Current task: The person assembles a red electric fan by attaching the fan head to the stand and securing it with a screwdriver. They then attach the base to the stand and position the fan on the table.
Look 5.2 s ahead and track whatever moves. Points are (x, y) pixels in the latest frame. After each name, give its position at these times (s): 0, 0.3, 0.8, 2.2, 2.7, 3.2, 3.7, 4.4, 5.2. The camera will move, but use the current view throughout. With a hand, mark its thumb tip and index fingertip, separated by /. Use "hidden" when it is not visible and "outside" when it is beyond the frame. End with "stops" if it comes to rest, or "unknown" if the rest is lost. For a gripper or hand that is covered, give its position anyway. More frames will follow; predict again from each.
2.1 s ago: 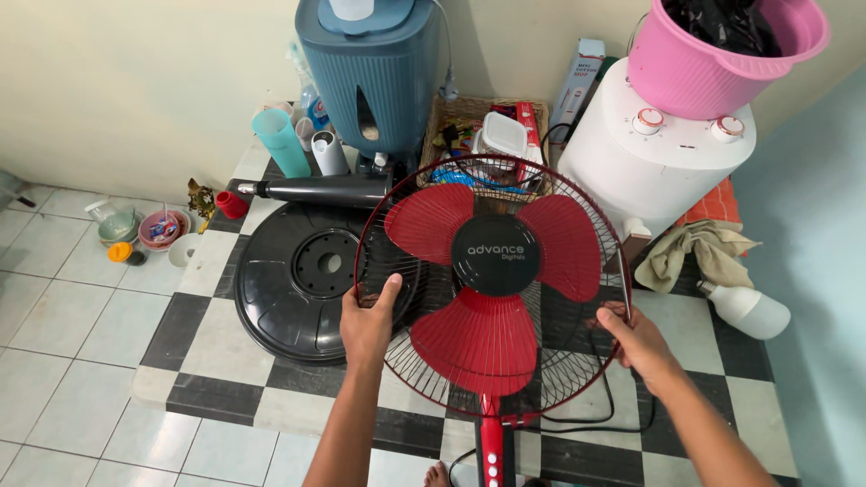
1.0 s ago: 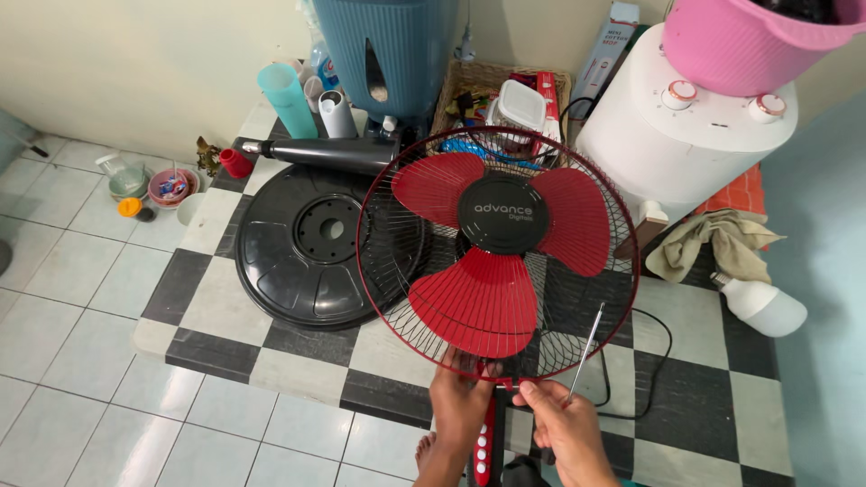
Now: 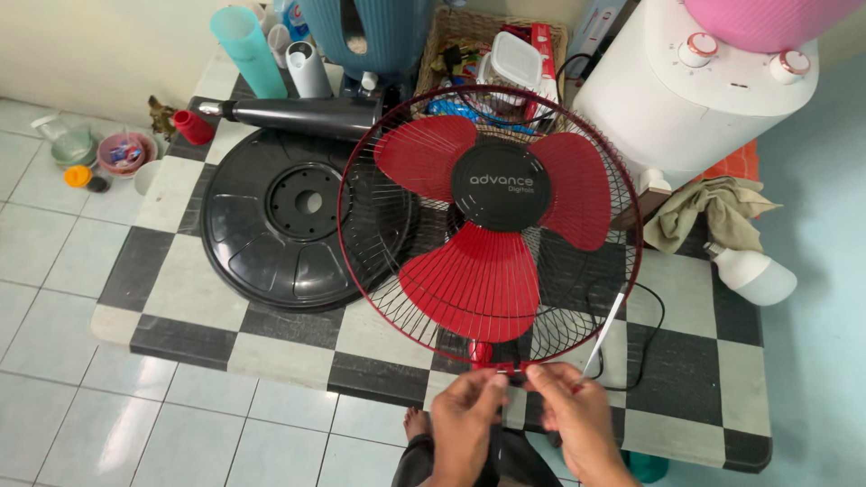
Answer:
screwdriver: (587, 368) (577, 363) (551, 358) (634, 359) (523, 433) (424, 406) (295, 324) (296, 274) (343, 303)
red plastic locking collar: (193, 129) (193, 129) (193, 129) (193, 129) (193, 129) (193, 129) (193, 129) (193, 129) (200, 66)
left hand: (497, 381)/(499, 378) (515, 378)/(519, 380) (511, 375)/(516, 379) (392, 339)/(382, 313) (381, 401)/(381, 381) (365, 430)/(368, 411) (239, 328)/(248, 315) (171, 150)/(167, 130) (206, 69)/(191, 53)
right hand: (537, 371)/(533, 378) (555, 357)/(561, 350) (543, 357)/(554, 358) (607, 360)/(621, 333) (513, 431)/(517, 421) (424, 426)/(432, 416) (285, 326)/(308, 347) (289, 277)/(308, 261) (341, 302)/(357, 284)

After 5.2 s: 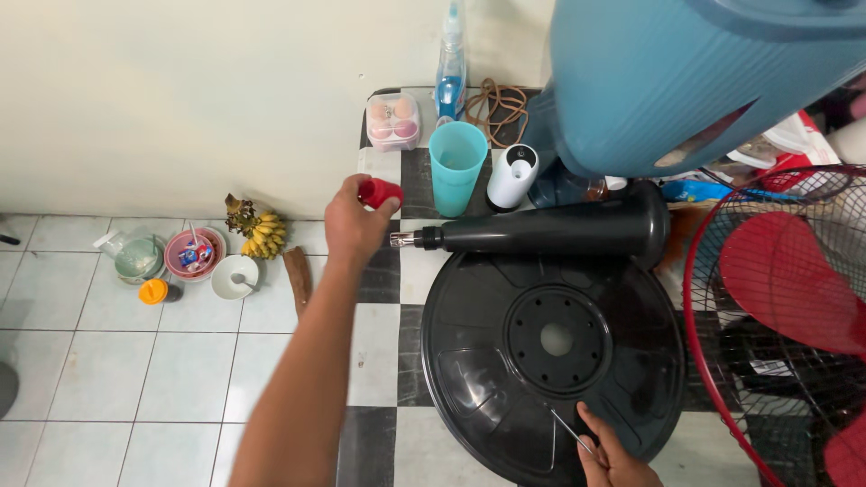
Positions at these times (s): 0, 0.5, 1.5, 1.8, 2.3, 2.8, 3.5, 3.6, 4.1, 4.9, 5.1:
screwdriver: (582, 441) (585, 447) (580, 433) (584, 407) outside outside outside outside outside outside outside
red plastic locking collar: (380, 195) (405, 284) (422, 307) (415, 355) outside outside outside outside outside outside outside
black fan stand pole: (539, 233) (539, 233) (530, 259) (505, 286) outside outside outside outside outside outside outside
left hand: (390, 198)/(364, 179) (399, 255)/(413, 266) (387, 261)/(405, 270) (372, 282)/(391, 295) outside outside outside outside outside outside outside
right hand: (580, 441)/(587, 412) (581, 444)/(586, 414) (578, 441)/(584, 409) (576, 416)/(586, 380) outside/(511, 423) outside outside outside outside outside outside

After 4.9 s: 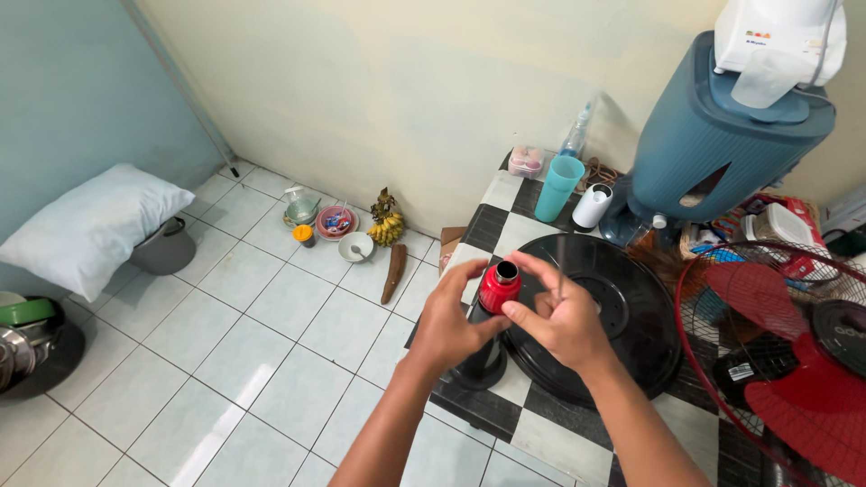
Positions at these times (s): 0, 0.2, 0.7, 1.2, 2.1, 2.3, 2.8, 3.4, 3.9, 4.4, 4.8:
screwdriver: (560, 287) (540, 277) (540, 279) (536, 272) (554, 263) (545, 262) (550, 260) (564, 267) (551, 266) stops
left hand: (506, 321)/(484, 262) (501, 332)/(483, 281) (500, 333)/(485, 288) stops

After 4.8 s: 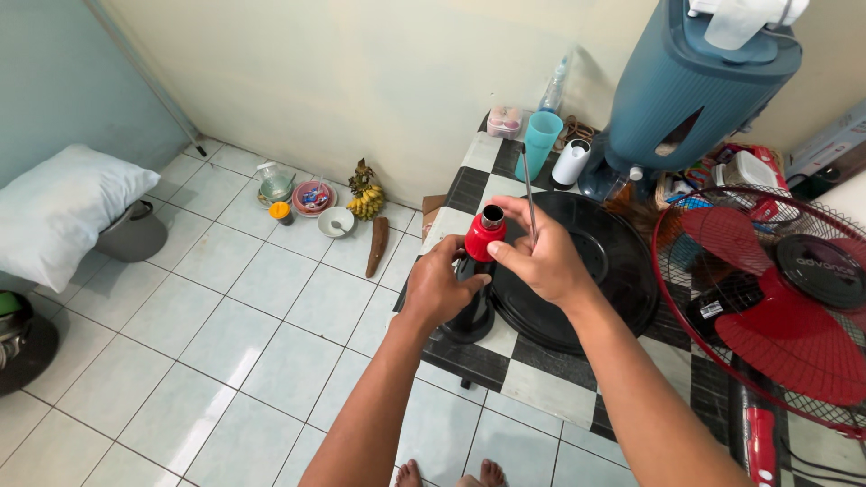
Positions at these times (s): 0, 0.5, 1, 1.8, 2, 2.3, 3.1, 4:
right hand: (493, 250)/(494, 205) (497, 248)/(489, 206) (498, 249)/(487, 209) (485, 255)/(492, 218) (483, 255)/(495, 215) (479, 253)/(495, 218) (483, 248)/(486, 216) (479, 252)/(483, 220)

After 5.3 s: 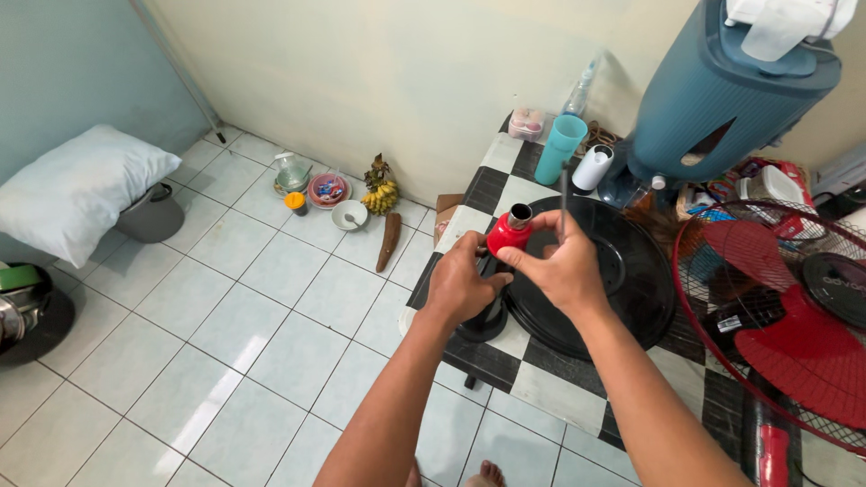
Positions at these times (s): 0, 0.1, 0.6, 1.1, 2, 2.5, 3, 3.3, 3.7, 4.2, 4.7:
screwdriver: (564, 216) (560, 219) (552, 217) (549, 213) (542, 212) (542, 216) (550, 216) (550, 213) (564, 185) (557, 180) (558, 179)
left hand: (508, 280)/(487, 244) (508, 279)/(485, 244) (508, 280)/(486, 245) (510, 279)/(488, 246) (512, 279)/(487, 246) (512, 280)/(487, 247) (514, 279)/(489, 246) (511, 281)/(485, 246) (535, 259)/(489, 222) (533, 252)/(503, 220) (534, 254)/(486, 217)
right hand: (505, 251)/(530, 228) (511, 250)/(523, 221) (504, 247)/(518, 214) (503, 238)/(511, 212) (501, 248)/(514, 213) (497, 244)/(514, 216) (510, 240)/(518, 210) (498, 250)/(526, 224) (511, 222)/(522, 209) stops

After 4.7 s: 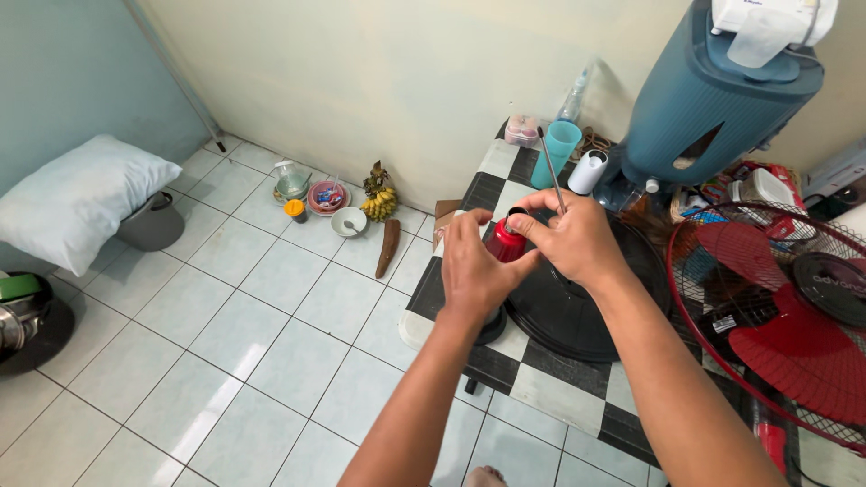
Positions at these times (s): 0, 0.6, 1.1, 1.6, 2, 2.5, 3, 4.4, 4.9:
screwdriver: (555, 181) (557, 184) (554, 188) (557, 185) (557, 181) (559, 181) (547, 228) (541, 220) (545, 220)
left hand: (532, 255)/(485, 219) (530, 247)/(493, 227) (530, 251)/(492, 230) (533, 250)/(495, 225) (504, 266)/(507, 212) (525, 274)/(494, 223) (511, 275)/(491, 229) stops
right hand: (511, 221)/(519, 214) (514, 222)/(518, 214) (513, 223)/(517, 216) (516, 222)/(517, 214) (517, 220)/(519, 214) (515, 218)/(517, 213) (493, 251)/(528, 233) (491, 246)/(515, 225) (498, 246)/(516, 224)

